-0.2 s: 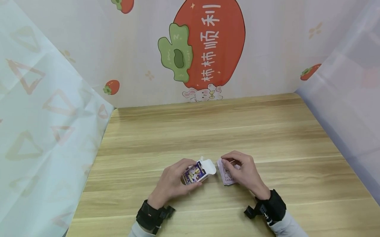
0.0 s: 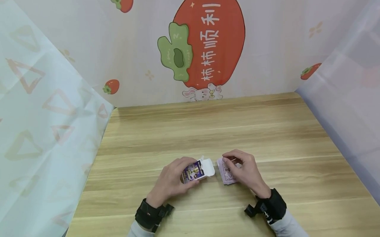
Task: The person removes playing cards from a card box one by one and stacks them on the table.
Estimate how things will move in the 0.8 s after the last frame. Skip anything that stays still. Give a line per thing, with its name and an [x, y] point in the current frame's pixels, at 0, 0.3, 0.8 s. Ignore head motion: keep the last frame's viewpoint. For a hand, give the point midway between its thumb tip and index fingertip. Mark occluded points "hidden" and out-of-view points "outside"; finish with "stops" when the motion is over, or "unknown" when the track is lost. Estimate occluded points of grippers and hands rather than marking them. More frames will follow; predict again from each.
purple and white card box: [194, 172] [196, 172] [201, 168]

